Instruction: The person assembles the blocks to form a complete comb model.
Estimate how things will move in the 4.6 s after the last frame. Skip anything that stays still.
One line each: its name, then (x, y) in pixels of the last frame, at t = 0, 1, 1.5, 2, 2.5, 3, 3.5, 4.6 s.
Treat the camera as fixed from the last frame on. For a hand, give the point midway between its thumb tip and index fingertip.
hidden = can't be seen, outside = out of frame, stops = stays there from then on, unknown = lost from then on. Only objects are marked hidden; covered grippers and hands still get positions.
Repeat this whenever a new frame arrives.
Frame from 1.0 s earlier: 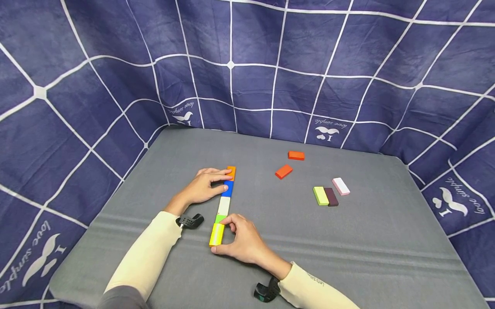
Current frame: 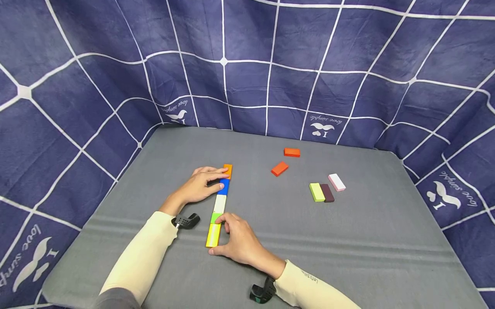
right hand: (207, 242) (212, 241) (234, 223) (262, 191) (274, 169) (275, 168) (276, 172) (278, 171)

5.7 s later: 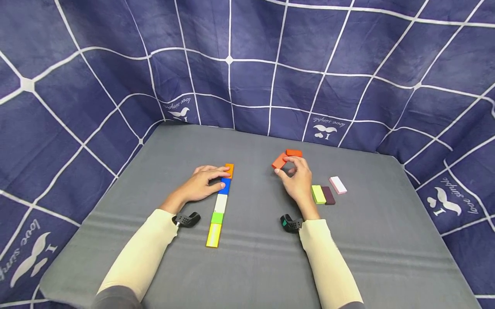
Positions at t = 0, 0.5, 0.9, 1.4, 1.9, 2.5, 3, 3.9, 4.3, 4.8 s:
red block: (280, 160) (274, 167) (264, 177) (237, 208) (215, 243) (209, 259) stops
right hand: (278, 165) (272, 172) (262, 184) (234, 218) (211, 255) (205, 270) (205, 272) (211, 260) (233, 225) (273, 194)

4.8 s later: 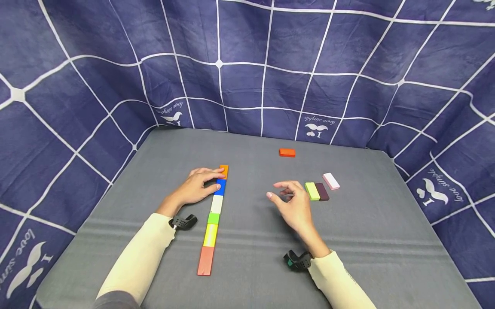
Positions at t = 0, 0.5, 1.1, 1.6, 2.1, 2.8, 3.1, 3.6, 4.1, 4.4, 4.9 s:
pale yellow-green block: (312, 191) (312, 191) (312, 191) (312, 191) (312, 189) (311, 189) (311, 189) (310, 189) (311, 186) (310, 183) (301, 176)
right hand: (268, 193) (284, 189) (302, 189) (310, 195) (314, 198) (312, 197) (312, 197) (312, 196) (315, 192) (314, 189) (306, 182)

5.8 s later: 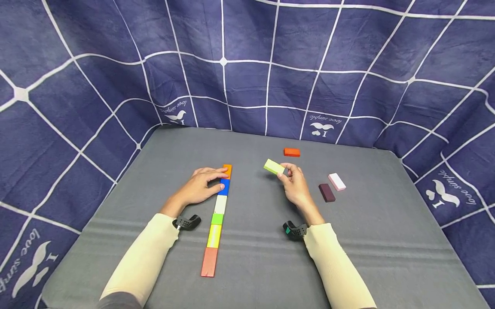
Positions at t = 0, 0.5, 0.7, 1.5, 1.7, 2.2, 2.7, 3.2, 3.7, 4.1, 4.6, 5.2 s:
pale yellow-green block: (274, 167) (262, 164) (258, 164) (242, 166) (242, 167) stops
right hand: (278, 171) (265, 166) (261, 166) (244, 167) (243, 167) (241, 169) (241, 169) (243, 172) (256, 181) (272, 178) (307, 175) (330, 182)

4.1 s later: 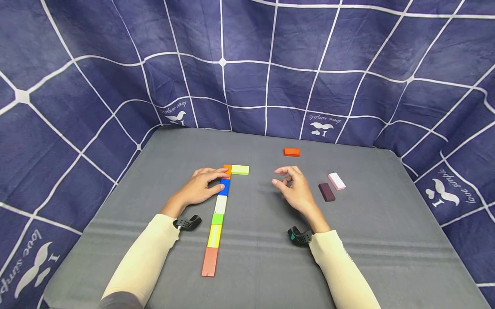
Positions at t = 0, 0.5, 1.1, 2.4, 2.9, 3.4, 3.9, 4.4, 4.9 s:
dark purple block: (326, 192) (326, 192) (326, 192) (327, 192) (327, 192) (327, 191) (324, 187) (318, 183) (312, 180)
right hand: (272, 178) (307, 175) (329, 181) (327, 196) (328, 199) (329, 198) (329, 194) (321, 190) (315, 186)

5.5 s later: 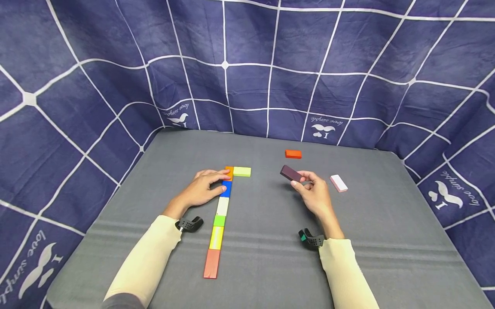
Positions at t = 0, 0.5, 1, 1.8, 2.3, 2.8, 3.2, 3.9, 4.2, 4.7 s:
dark purple block: (291, 173) (268, 174) (255, 178) (244, 184) stops
right hand: (293, 179) (270, 180) (255, 184) (244, 188) (242, 188) (242, 187) (245, 186) (274, 178) (296, 174) (335, 174)

